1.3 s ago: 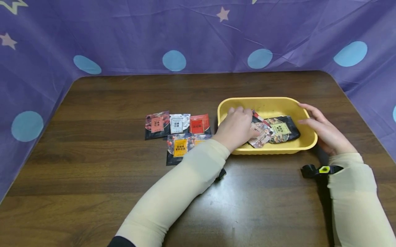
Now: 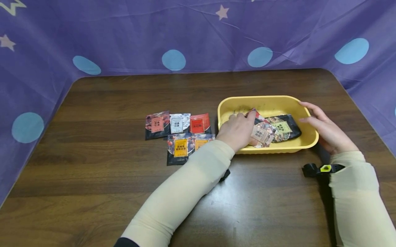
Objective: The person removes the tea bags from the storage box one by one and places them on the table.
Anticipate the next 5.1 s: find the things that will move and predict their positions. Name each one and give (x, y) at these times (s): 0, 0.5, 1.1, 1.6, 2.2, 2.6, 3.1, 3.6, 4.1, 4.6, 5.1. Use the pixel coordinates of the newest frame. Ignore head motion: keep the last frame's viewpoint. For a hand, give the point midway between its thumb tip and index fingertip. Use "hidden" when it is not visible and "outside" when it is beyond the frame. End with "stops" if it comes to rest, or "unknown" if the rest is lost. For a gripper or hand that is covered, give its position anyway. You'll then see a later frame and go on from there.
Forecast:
tea bag with beige label: (259, 134) (261, 136) (263, 136) (263, 124) (261, 115) (249, 112) (236, 105) (221, 103) (207, 99) (190, 100) (179, 115)
left hand: (252, 127) (253, 131) (257, 130) (257, 115) (250, 105) (238, 102) (224, 95) (209, 91) (195, 87) (178, 90) (168, 103)

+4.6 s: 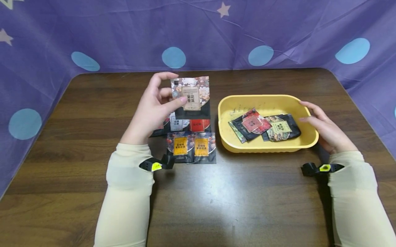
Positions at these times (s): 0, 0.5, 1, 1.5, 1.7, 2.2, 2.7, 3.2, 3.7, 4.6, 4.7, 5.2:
tea bag with beige label: (191, 98) (180, 112) (172, 129) (163, 137) (160, 139) (158, 143) (157, 145) stops
left hand: (178, 88) (168, 100) (162, 117) (153, 127) (150, 128) (148, 132) (148, 135) (148, 137) stops

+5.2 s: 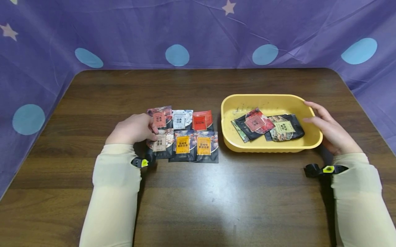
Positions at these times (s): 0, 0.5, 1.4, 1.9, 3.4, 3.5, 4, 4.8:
left hand: (151, 137) (168, 130) (221, 104) (247, 107) (247, 123) (247, 124) (246, 125) (252, 121)

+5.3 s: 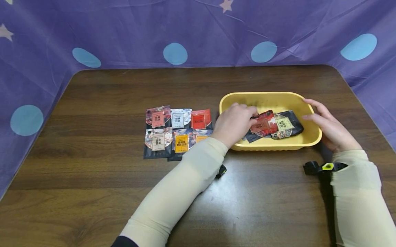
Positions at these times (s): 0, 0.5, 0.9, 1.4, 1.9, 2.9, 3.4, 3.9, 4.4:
red tea bag with pink label: (260, 125) (268, 111) (264, 105) (255, 99) (242, 107) (229, 123) (223, 133) (218, 147) (214, 157)
left hand: (253, 119) (255, 112) (250, 100) (242, 91) (229, 98) (217, 114) (209, 122) (204, 135) (202, 143)

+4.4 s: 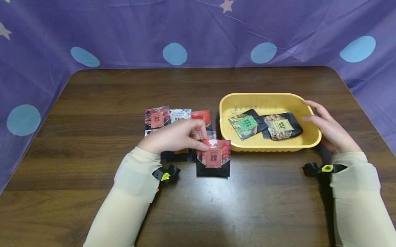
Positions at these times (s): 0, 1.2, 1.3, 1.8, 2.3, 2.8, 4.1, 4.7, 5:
red tea bag with pink label: (213, 158) (205, 167) (205, 167) (205, 166) (205, 166) (206, 166) (213, 177) stops
left hand: (202, 144) (195, 153) (195, 153) (194, 153) (194, 152) (193, 152) (196, 149) (216, 125) (228, 118)

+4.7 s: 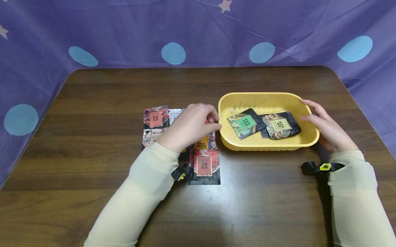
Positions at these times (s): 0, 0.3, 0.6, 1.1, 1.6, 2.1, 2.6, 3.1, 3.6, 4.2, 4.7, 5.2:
tea bag with green label: (246, 123) (246, 123) (246, 123) (249, 123) (250, 123) (250, 123) (250, 123) (251, 126) (254, 126) (257, 116) (254, 115) (247, 109)
left hand: (215, 125) (227, 117) (235, 116) (240, 124) (240, 127) (240, 128) (240, 126) (243, 127) (250, 122) (251, 112) (247, 102) (236, 98)

